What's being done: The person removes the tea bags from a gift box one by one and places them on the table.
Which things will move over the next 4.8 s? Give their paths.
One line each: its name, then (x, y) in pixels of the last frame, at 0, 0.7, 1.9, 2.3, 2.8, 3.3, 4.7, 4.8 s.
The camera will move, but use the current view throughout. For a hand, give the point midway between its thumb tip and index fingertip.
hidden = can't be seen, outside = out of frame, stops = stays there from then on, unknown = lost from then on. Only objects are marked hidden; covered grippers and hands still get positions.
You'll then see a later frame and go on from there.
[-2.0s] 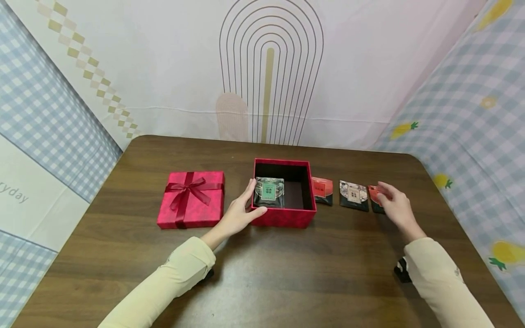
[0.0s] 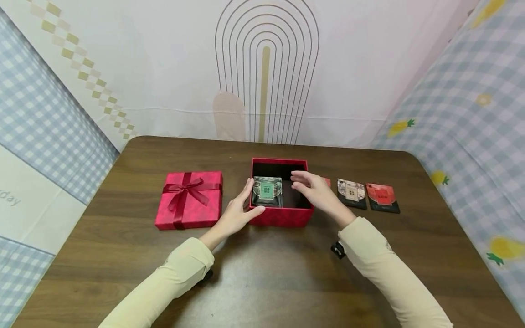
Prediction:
right hand: (294, 179) (280, 181) (276, 191) (275, 192) (272, 195) (272, 194) (271, 188) (271, 188)

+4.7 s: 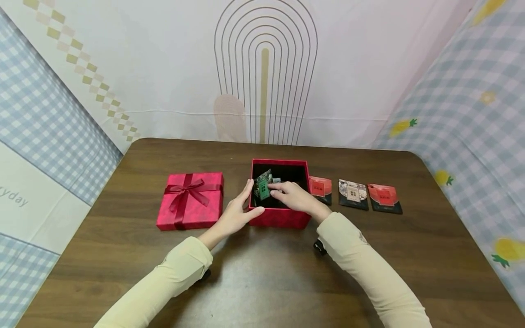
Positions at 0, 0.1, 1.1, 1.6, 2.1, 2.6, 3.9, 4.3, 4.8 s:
green-label tea bag: (263, 186) (264, 186) (274, 178) (301, 181) (323, 186) (331, 193) (323, 218) stops
right hand: (271, 189) (270, 188) (286, 180) (313, 182) (335, 188) (343, 196) (335, 220) stops

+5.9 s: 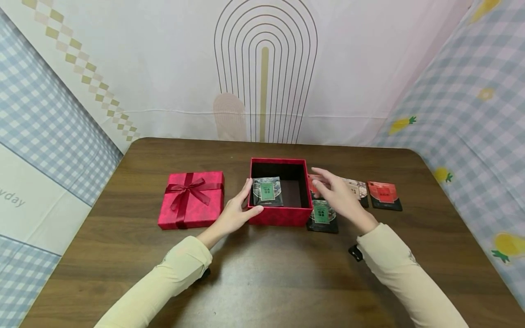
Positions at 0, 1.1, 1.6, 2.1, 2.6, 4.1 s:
green-label tea bag: (267, 191) (267, 191) (267, 191) (267, 191) (265, 188) (266, 177)
right hand: (313, 175) (275, 180) (277, 187) (276, 192) (274, 187) (277, 176)

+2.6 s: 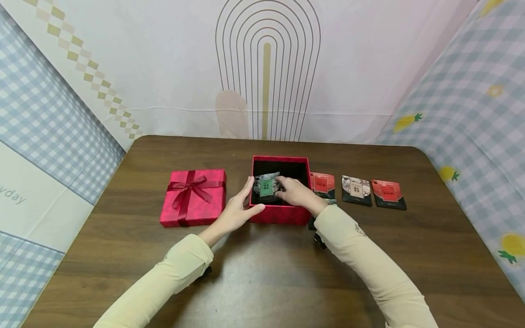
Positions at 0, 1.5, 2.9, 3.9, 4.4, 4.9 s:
green-label tea bag: (267, 187) (268, 175) (301, 180) (330, 187) (343, 197) (353, 207)
right hand: (276, 186) (279, 174) (315, 180) (345, 189) (357, 198) (367, 207)

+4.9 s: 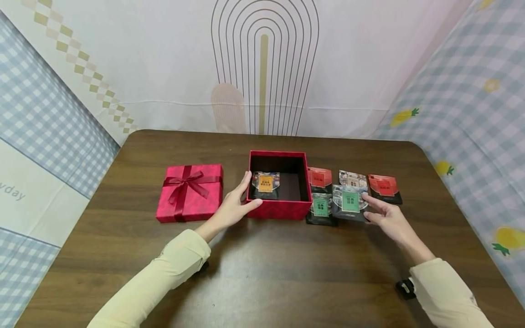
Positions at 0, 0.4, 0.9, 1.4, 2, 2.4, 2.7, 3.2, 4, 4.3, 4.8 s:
green-label tea bag: (350, 202) (354, 210) (358, 214) stops
right hand: (363, 202) (367, 210) (371, 217) (371, 218) (344, 189) (300, 177) (280, 175) (276, 180) (272, 186) (274, 181) (270, 181)

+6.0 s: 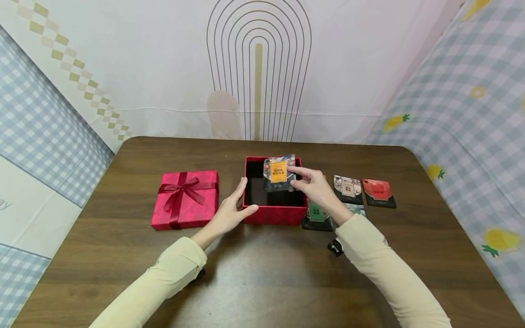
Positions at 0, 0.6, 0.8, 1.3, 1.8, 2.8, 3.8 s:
orange-label tea bag: (279, 173) (296, 175) (307, 175) (327, 178) (347, 184) (385, 216) (387, 223)
right hand: (290, 174) (309, 177) (319, 177) (340, 178) (359, 184) (396, 216) (399, 225)

